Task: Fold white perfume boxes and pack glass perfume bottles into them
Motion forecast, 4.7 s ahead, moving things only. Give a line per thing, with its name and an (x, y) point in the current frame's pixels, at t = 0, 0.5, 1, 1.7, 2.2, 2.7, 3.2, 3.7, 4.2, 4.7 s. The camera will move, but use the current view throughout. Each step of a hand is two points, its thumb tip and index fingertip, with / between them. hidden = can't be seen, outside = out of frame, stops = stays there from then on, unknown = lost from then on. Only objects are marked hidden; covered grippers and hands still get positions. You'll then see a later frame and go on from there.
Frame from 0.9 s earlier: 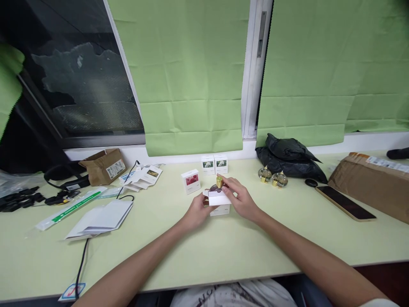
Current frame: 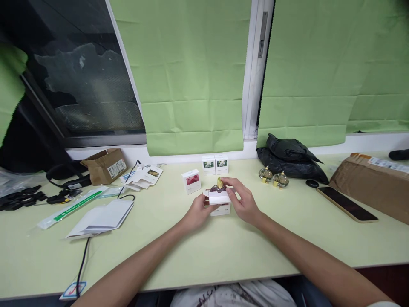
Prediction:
right hand: (230, 190)/(222, 180) (229, 191)/(220, 179) (228, 191)/(219, 180) (229, 190)/(219, 180) (229, 190)/(219, 182) (229, 190)/(219, 182) (228, 190)/(218, 184) (227, 191)/(218, 186) (227, 192)/(217, 189) (227, 191)/(218, 191)

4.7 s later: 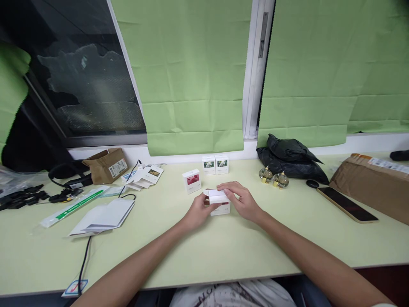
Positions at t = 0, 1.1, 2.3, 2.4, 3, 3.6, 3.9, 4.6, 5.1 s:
left hand: (221, 202)/(220, 196) (221, 202)/(221, 195) (221, 202)/(220, 195) (221, 202)/(220, 195) (221, 202)/(220, 195) (221, 202)/(220, 195) (220, 202)/(220, 196) (215, 200)/(211, 188) (214, 201)/(213, 192)
right hand: (227, 191)/(218, 190) (232, 187)/(226, 180) (229, 188)/(221, 185) (229, 188)/(222, 185) (230, 187)/(222, 187) (229, 188)/(222, 187) (229, 188)/(222, 187) (230, 192)/(224, 185) (228, 193)/(223, 196)

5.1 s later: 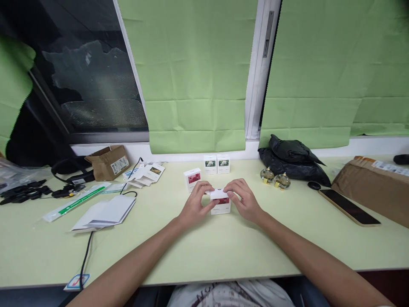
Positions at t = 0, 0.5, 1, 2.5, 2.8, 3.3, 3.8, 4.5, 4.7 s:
left hand: (215, 200)/(214, 191) (215, 200)/(206, 192) (217, 202)/(212, 192) (215, 200)/(213, 193) (215, 199)/(214, 193) (217, 201)/(215, 192) (216, 200)/(214, 191) (226, 217)/(224, 194) (226, 218)/(226, 193)
right hand: (229, 193)/(224, 195) (229, 192)/(225, 195) (229, 192)/(225, 195) (230, 192)/(227, 192) (228, 190)/(227, 192) (231, 185)/(228, 188) (230, 187)/(225, 184) (231, 185)/(226, 190) (230, 186)/(226, 191)

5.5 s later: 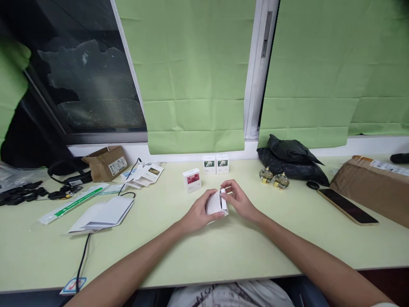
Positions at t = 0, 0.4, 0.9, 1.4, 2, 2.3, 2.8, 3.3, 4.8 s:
white perfume box with red picture: (217, 205) (217, 206) (217, 206) (215, 203) (218, 201) (217, 200) (217, 200) (216, 200) (226, 187)
white perfume box with red picture: (192, 180) (192, 180) (192, 180) (192, 180) (192, 180) (192, 180) (192, 180) (192, 180) (206, 188)
left hand: (224, 214)/(220, 193) (225, 216)/(220, 194) (225, 217)/(223, 196) (216, 202)/(219, 189) (217, 203)/(218, 191) (212, 196)/(216, 188) (213, 195)/(215, 189) (214, 196)/(216, 189) (204, 188)/(204, 183)

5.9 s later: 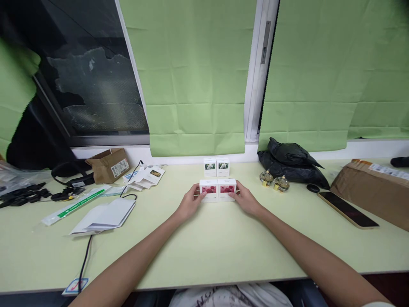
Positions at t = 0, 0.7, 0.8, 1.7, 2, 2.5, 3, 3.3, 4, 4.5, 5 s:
left hand: (206, 192)/(206, 186) (206, 192)/(206, 187) (206, 192)/(206, 187) (204, 189)/(199, 190) (198, 185)/(200, 192) (204, 190)/(199, 191) (206, 195)/(199, 191) stops
right hand: (230, 193)/(228, 183) (230, 193)/(227, 183) (230, 193)/(227, 183) (229, 192)/(227, 184) (228, 193)/(236, 186) stops

